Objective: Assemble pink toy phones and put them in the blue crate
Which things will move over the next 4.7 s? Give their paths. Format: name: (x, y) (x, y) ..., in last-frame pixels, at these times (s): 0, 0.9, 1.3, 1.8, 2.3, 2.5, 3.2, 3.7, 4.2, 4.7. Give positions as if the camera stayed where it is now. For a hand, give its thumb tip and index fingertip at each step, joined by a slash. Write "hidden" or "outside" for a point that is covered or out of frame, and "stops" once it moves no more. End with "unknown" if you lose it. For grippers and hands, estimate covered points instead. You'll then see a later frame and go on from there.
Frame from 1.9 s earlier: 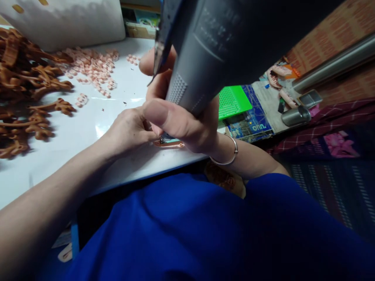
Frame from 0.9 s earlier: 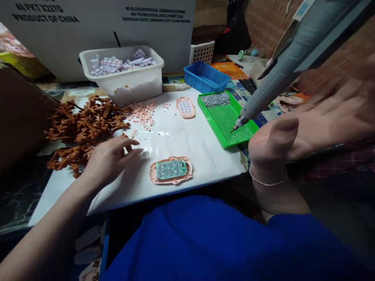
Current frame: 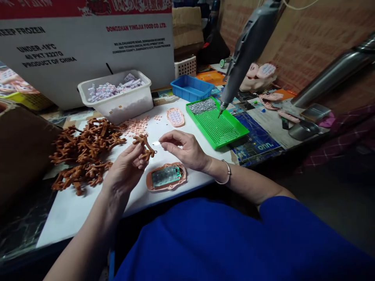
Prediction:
pink toy phone body with circuit board: (166, 177) (166, 177) (170, 173) (170, 173) (170, 172) (170, 172) (171, 172) (171, 172) (171, 172) (166, 185)
brown plastic antlers: (144, 146) (178, 154) (185, 160) (183, 161) (184, 161) (184, 160) (181, 161) (187, 168) (186, 169) (179, 165)
left hand: (151, 146)/(142, 150) (178, 158)/(175, 151) (177, 178)/(173, 165) (176, 178)/(172, 164) (176, 177)/(173, 163) (176, 177)/(173, 163) (176, 178)/(174, 163) (176, 178)/(175, 165) (176, 178)/(174, 165) (177, 175)/(169, 164)
right hand: (160, 144)/(159, 144) (184, 154)/(182, 154) (184, 170)/(186, 169) (182, 170)/(186, 173) (183, 170)/(187, 173) (183, 170)/(187, 172) (183, 173)/(184, 172) (179, 160)/(179, 159) (177, 161)/(179, 161) (183, 146)/(185, 144)

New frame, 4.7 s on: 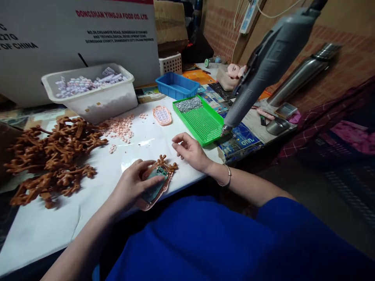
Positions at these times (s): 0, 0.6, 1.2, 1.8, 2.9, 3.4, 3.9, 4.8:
pink toy phone body with circuit board: (154, 186) (158, 140) (155, 107) (155, 108) (146, 148) (147, 156) (166, 161) (172, 170)
brown plastic antlers: (167, 164) (142, 121) hidden hidden (125, 141) (133, 148) (147, 151) (157, 156)
pink phone front cover with keypad: (162, 116) (162, 116) hidden hidden hidden hidden hidden (170, 179)
left hand: (165, 174)/(157, 164) (151, 127)/(156, 133) (139, 134)/(142, 136) (142, 136)/(145, 136) (150, 151)/(146, 134) (157, 152)/(160, 144) (161, 164)/(155, 157) (162, 167)/(160, 157)
right hand: (171, 145)/(173, 143) (156, 129)/(142, 131) (151, 114)/(158, 101) (151, 116)/(160, 106) (149, 167)/(140, 133) (147, 167)/(145, 139) (161, 160)/(161, 155) (165, 162)/(161, 158)

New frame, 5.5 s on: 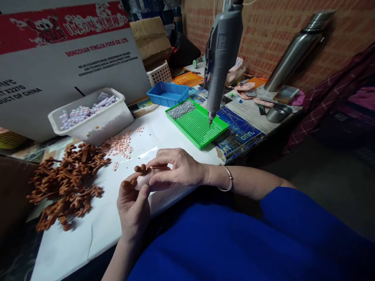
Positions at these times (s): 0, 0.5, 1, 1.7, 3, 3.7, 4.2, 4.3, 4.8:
grey electric screwdriver: (221, 61) (221, 61) (221, 61) (221, 61) (201, 69) (217, 88) (216, 91) (215, 90) (213, 83)
pink toy phone body with circuit board: (150, 180) (147, 183) (144, 177) (166, 171) (159, 168) (184, 166) stops
brown plastic antlers: (135, 176) (129, 182) (117, 181) hidden (148, 145) (176, 146) stops
pink phone front cover with keypad: hidden hidden (146, 185) (168, 175) hidden hidden hidden hidden hidden
left hand: (149, 184)/(138, 175) (150, 187)/(134, 182) (138, 180)/(126, 180) (168, 179)/(168, 171) (162, 161)/(163, 157) (188, 153)/(183, 153) stops
right hand: (146, 183)/(144, 172) (143, 179)/(145, 180) (149, 176)/(152, 172) (167, 183)/(159, 163) (188, 94)/(182, 91) (197, 110)/(197, 107) (196, 112)/(196, 110) (195, 112)/(195, 107) (185, 112)/(177, 102)

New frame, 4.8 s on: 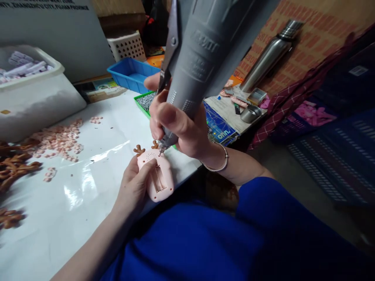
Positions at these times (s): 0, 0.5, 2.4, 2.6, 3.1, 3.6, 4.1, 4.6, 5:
grey electric screwdriver: (199, 62) (159, 71) (139, 88) (125, 71) (191, 69) (184, 80) (189, 73) (191, 61) (193, 52)
pink toy phone body with circuit board: (156, 174) (156, 178) (160, 181) (162, 179) (160, 191) (139, 164) (135, 162) (133, 161) (138, 163)
brown plastic antlers: (147, 148) (141, 152) hidden hidden (154, 161) (121, 144) (112, 148) (116, 147) (120, 146)
left hand: (159, 157)/(153, 154) (161, 159)/(155, 155) (161, 165)/(152, 161) (167, 164)/(159, 159) (167, 192)/(167, 187) (139, 164)/(141, 151) (132, 161)/(134, 146) (139, 161)/(136, 144) (134, 164)/(135, 147)
right hand: (149, 105)/(141, 84) (119, 140)/(141, 131) (89, 156)/(123, 138) (96, 154)/(118, 127) (163, 99)/(168, 93) (160, 103)/(167, 101) (134, 135)/(140, 101) unknown

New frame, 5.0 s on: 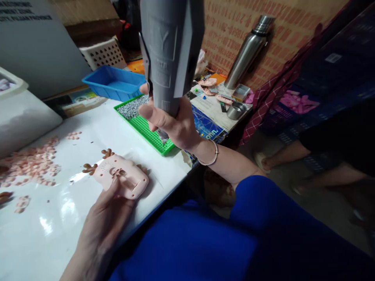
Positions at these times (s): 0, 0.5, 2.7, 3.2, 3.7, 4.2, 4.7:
grey electric screwdriver: (169, 55) (181, 69) hidden hidden hidden hidden hidden
pink toy phone body with circuit board: (122, 177) (120, 178) hidden hidden hidden outside outside
brown plastic antlers: (98, 162) (99, 161) hidden hidden hidden outside outside
right hand: (122, 108)/(140, 97) (145, 112)/(160, 105) unknown

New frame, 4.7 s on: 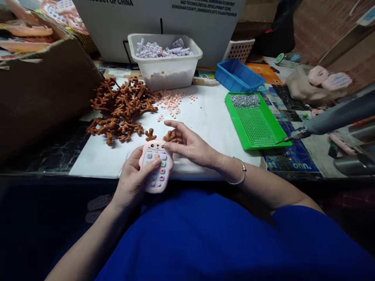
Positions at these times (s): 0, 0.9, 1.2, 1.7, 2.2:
pink toy phone body with circuit board: (155, 167) (153, 168) (162, 163) (159, 165) (65, 225)
brown plastic antlers: (159, 135) (152, 139) (159, 135) (156, 138) (77, 192)
pink phone front cover with keypad: (155, 167) (153, 168) (162, 163) (159, 165) (65, 225)
left hand: (163, 158)/(157, 146) (157, 153)/(148, 147) (164, 153)/(157, 145) (164, 158)/(153, 146) (67, 209)/(72, 196)
right hand: (163, 146)/(162, 125) (157, 158)/(157, 145) (165, 153)/(164, 139) (164, 160)/(160, 133) (163, 155)/(162, 138)

